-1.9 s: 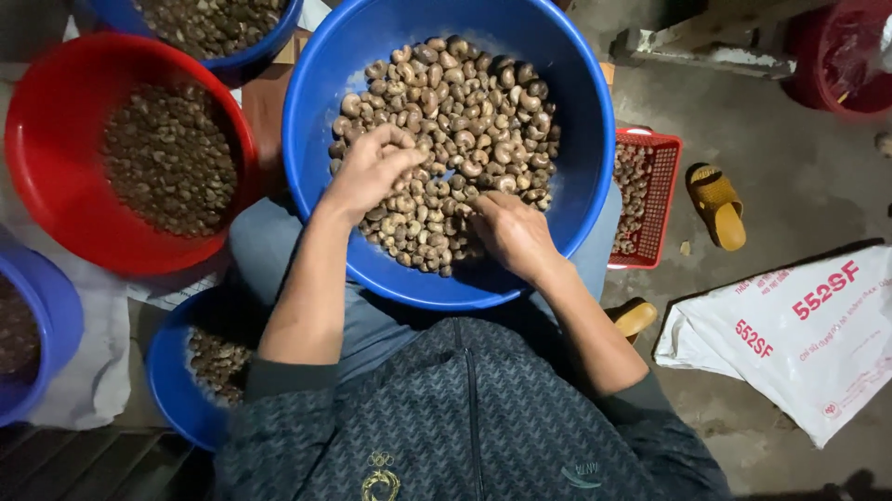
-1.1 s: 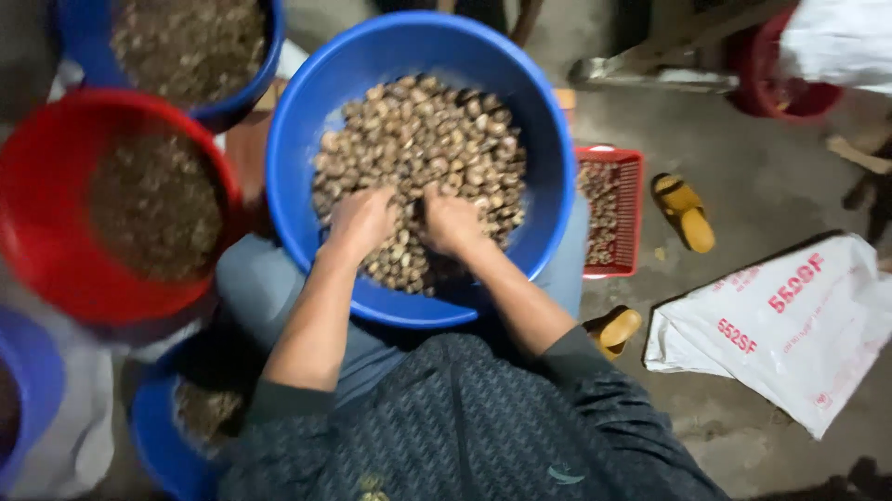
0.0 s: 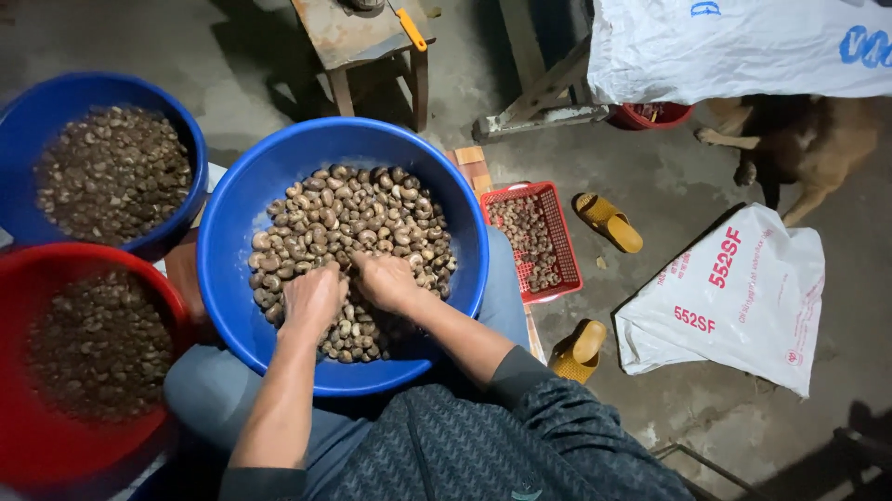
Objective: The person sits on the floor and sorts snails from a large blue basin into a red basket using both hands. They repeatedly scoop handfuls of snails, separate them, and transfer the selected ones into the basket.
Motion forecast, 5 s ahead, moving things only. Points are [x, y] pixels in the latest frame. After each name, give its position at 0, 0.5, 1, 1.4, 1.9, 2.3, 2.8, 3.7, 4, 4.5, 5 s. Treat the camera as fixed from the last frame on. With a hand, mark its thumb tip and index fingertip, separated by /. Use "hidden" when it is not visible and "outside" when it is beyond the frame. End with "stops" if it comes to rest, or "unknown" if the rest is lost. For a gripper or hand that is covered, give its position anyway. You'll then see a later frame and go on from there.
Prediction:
left hand: [342, 285]/[334, 284] [341, 289]/[333, 284] [337, 282]/[333, 288] [343, 287]/[338, 291] [322, 274]/[323, 270] [348, 292]/[345, 286] [325, 262]/[335, 260] [311, 303]/[299, 324] [298, 321]/[303, 334] [323, 320]/[315, 321] [273, 288]/[290, 276]
right hand: [363, 283]/[365, 274] [362, 273]/[362, 272] [393, 261]/[396, 253] [357, 280]/[368, 276] [354, 289]/[366, 277] [408, 226]/[406, 223] [356, 288]/[358, 287] [344, 310]/[349, 297] [347, 273]/[349, 273] [336, 308]/[347, 297] [323, 269]/[326, 288]

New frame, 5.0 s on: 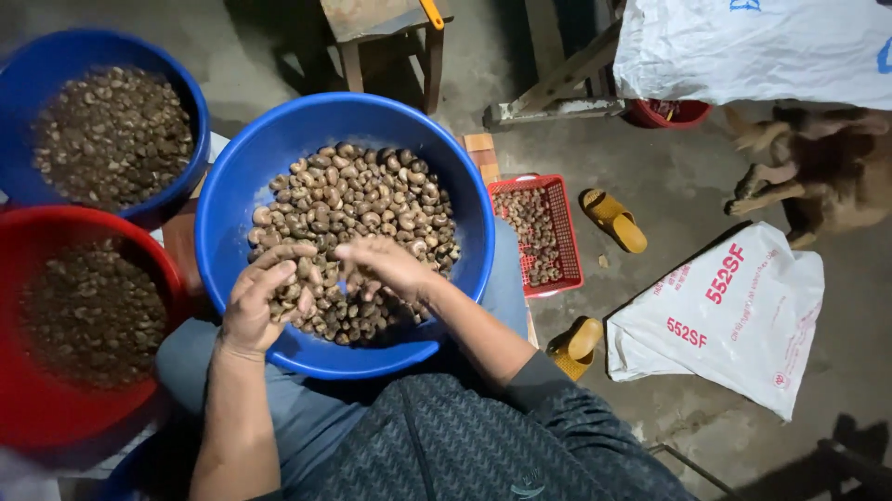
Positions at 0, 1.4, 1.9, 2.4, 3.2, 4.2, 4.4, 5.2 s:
handful of snails: hidden hidden [416, 242] [431, 247] hidden hidden hidden [360, 273]
left hand: [292, 262]/[309, 251] [330, 282]/[335, 284] [342, 282]/[347, 282] [382, 289]/[375, 284] [322, 245]/[325, 245] [371, 256]/[370, 256] [367, 267]/[372, 260] [332, 230]/[332, 222]
right hand: [341, 247]/[342, 266] [372, 284]/[375, 281] [406, 221]/[395, 220] [420, 216]/[426, 230] [395, 264]/[398, 263] [394, 264]/[399, 266] [398, 264]/[402, 271] [363, 249]/[363, 269]

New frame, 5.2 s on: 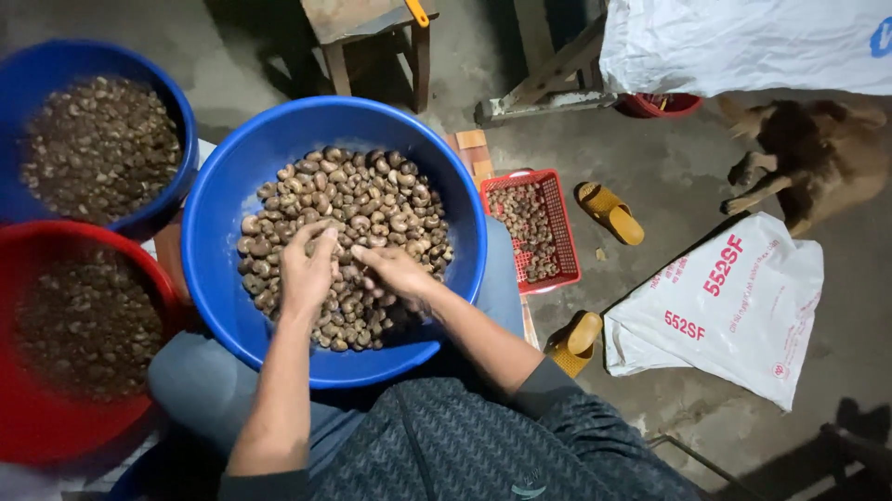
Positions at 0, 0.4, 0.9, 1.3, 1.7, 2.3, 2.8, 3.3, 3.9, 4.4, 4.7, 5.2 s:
handful of snails: [360, 274] [357, 277] [372, 274] [509, 237] [564, 264] hidden hidden hidden hidden hidden hidden hidden
left hand: [329, 232]/[329, 224] [365, 273]/[364, 263] [379, 282]/[372, 258] [338, 292]/[332, 275] [309, 325]/[306, 310] [292, 316]/[295, 320] [323, 293]/[331, 300] [325, 304]/[334, 298] [340, 306]/[335, 308] [326, 282]/[336, 276] [320, 274]/[331, 283] [331, 308]/[346, 298]
right hand: [361, 250]/[363, 269] [365, 247]/[341, 262] [364, 232]/[365, 258] [524, 198]/[500, 219] [589, 239]/[565, 241] [511, 226]/[508, 212] [391, 343]/[366, 322] [407, 263]/[384, 236] [390, 295]/[393, 288] [387, 306]/[388, 301] [397, 236]/[389, 233] [382, 305]/[394, 296]

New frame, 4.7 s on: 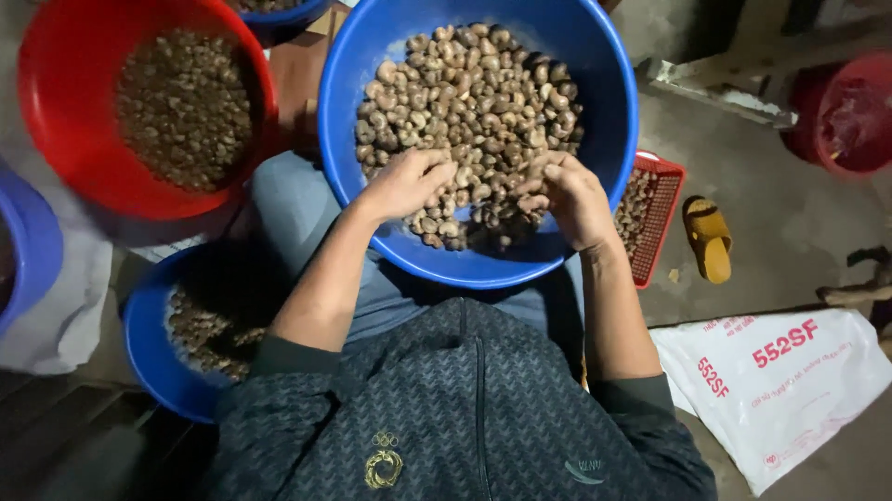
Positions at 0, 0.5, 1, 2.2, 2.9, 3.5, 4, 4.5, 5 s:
handful of snails: [538, 189] hidden hidden [560, 194] [551, 199] [543, 204] hidden hidden hidden
left hand: [447, 168]/[448, 182] [424, 205]/[439, 202] [451, 184]/[438, 177] [440, 186]/[438, 178] [437, 193]/[433, 199] [433, 231]/[427, 222] [443, 146]/[447, 172] [424, 212]/[413, 220] [444, 181]/[440, 187]
right hand: [549, 168]/[537, 161] [478, 227]/[491, 224] [479, 216]/[478, 209] [581, 177]/[565, 170] [496, 231]/[501, 219] [546, 184]/[528, 179] [469, 209]/[472, 216] [448, 239]/[465, 233] [446, 232]/[447, 224]

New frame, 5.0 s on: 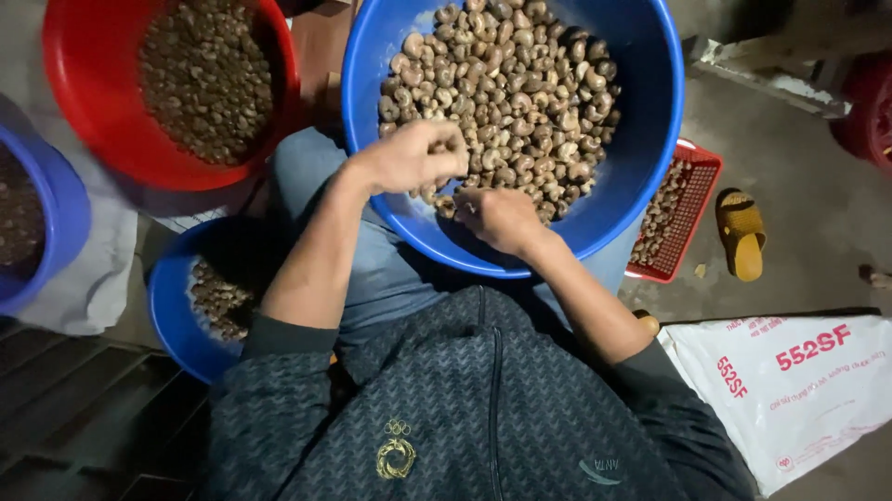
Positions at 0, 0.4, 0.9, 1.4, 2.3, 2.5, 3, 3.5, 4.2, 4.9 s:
left hand: [461, 164]/[457, 169] [456, 134]/[443, 158] [442, 197]/[433, 202] [443, 185]/[443, 182] [422, 172]/[416, 175] [425, 188]/[417, 187] [457, 190]/[441, 195] [455, 109]/[456, 117] [440, 162]/[428, 146] [418, 69]/[423, 79]
right hand: [461, 217]/[462, 209] [461, 214]/[462, 200] [567, 127]/[545, 162] [539, 150]/[535, 159] [461, 218]/[456, 213] [464, 233]/[470, 221] [581, 139]/[567, 155] [474, 165]/[486, 146] [483, 174]/[490, 163] [424, 164]/[431, 142]

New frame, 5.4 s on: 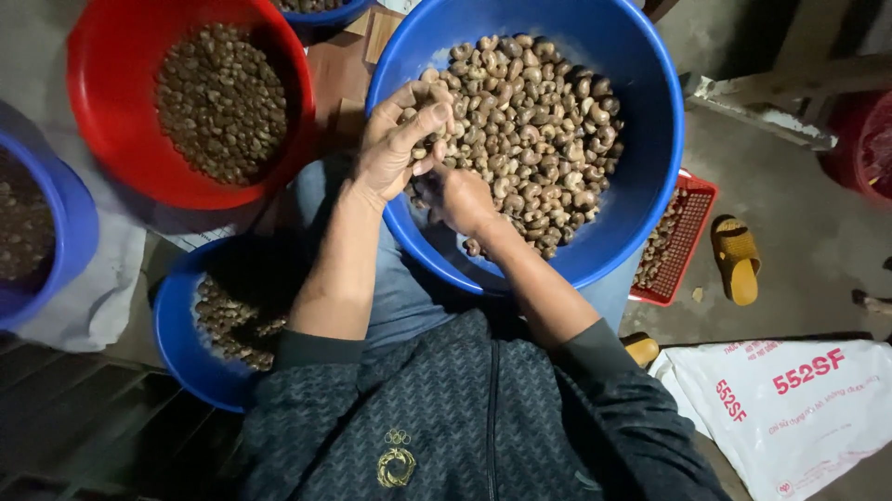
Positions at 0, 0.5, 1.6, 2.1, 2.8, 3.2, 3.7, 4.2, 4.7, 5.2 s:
handful of snails: hidden [559, 182] hidden [505, 193] [477, 197] [514, 194] [709, 245] [656, 266] hidden hidden
left hand: [441, 113]/[444, 99] [459, 139]/[457, 138] [444, 159]/[436, 157] [414, 168]/[409, 173] [518, 200]/[518, 188] [506, 189]/[513, 183] [460, 196]/[463, 192] [432, 173]/[440, 170] [411, 181]/[420, 186] [448, 176]/[442, 171]
right hand: [433, 199]/[433, 175] [576, 151]/[549, 157] [462, 185]/[471, 177] [518, 146]/[497, 164] [505, 161]/[481, 167] [547, 147]/[507, 154] [759, 229]/[736, 211] [714, 260]/[683, 264] [716, 217]/[723, 199] [548, 196]/[548, 187]

